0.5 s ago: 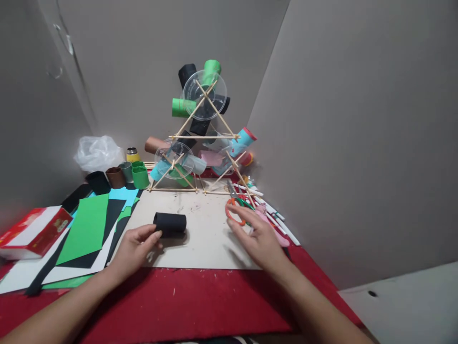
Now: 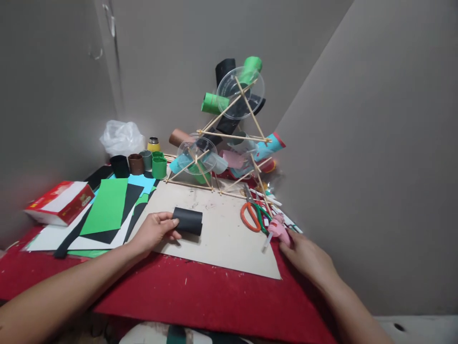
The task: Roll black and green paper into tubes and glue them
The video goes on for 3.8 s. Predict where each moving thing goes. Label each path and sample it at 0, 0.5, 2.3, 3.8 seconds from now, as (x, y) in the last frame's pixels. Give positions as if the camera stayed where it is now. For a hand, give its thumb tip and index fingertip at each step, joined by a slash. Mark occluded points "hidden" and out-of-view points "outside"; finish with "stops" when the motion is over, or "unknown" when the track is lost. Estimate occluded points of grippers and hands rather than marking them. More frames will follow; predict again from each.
pink hot glue gun: (279, 230) (334, 233) (245, 232) (226, 253)
left hand: (183, 220)/(181, 223) (183, 219)/(178, 216) (184, 238)/(188, 240) (184, 236)/(190, 236)
right hand: (282, 240)/(279, 236) (293, 230)/(292, 230) (229, 233)/(218, 224) (211, 256)/(222, 264)

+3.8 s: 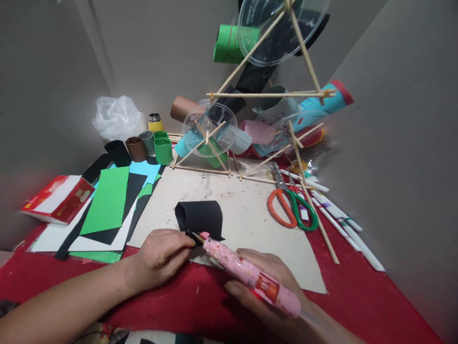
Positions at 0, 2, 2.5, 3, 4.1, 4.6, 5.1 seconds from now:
black paper tube: (200, 220) (191, 212) (189, 210) (187, 204) (198, 223) (205, 226) (196, 231)
pink hot glue gun: (247, 273) hidden hidden (258, 224) (245, 218) stops
left hand: (188, 247)/(196, 248) (178, 237)/(185, 237) (175, 236)/(183, 235) (175, 229)/(176, 226) (186, 247)/(187, 248) (175, 213)/(180, 227) (181, 217)/(175, 239)

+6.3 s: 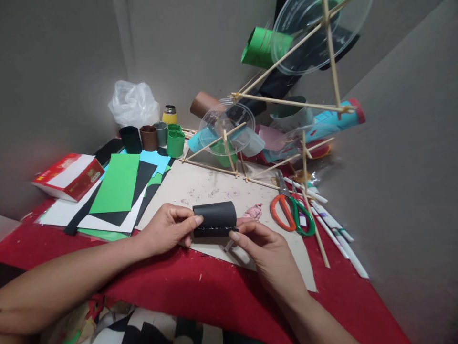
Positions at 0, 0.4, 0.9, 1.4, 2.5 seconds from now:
left hand: (204, 218)/(193, 240) (206, 217)/(192, 240) (207, 218)/(193, 240) (208, 220)/(199, 240) (212, 234)/(202, 243)
right hand: (231, 232)/(235, 237) (232, 230)/(238, 235) (234, 228)/(239, 232) (236, 227)/(247, 223) (227, 235)/(225, 234)

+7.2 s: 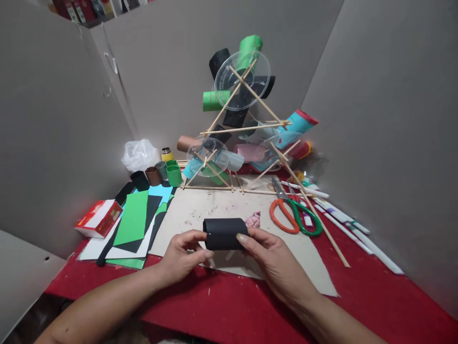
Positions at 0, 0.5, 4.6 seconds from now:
black paper tube: (225, 234) (224, 239) (231, 226)
left hand: (214, 254)/(211, 242) (212, 246)/(207, 260) (199, 237)/(204, 260)
right hand: (237, 235)/(230, 235) (232, 242)/(221, 232) (243, 229)/(244, 230)

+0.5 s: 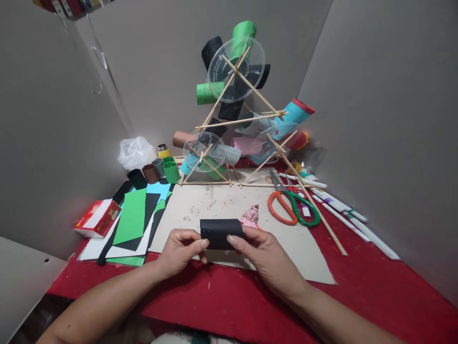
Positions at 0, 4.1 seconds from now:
black paper tube: (221, 234) (228, 221)
left hand: (209, 241)/(205, 255) (195, 234)/(202, 256)
right hand: (228, 237)/(218, 228) (240, 223)/(241, 224)

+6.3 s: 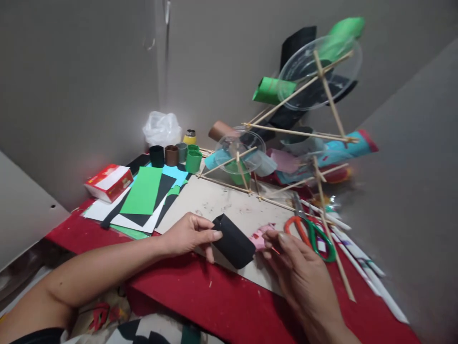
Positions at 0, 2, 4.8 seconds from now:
black paper tube: (233, 242) (227, 290) (223, 252)
left hand: (225, 235)/(220, 249) (226, 279)/(233, 275) (229, 243)/(238, 239)

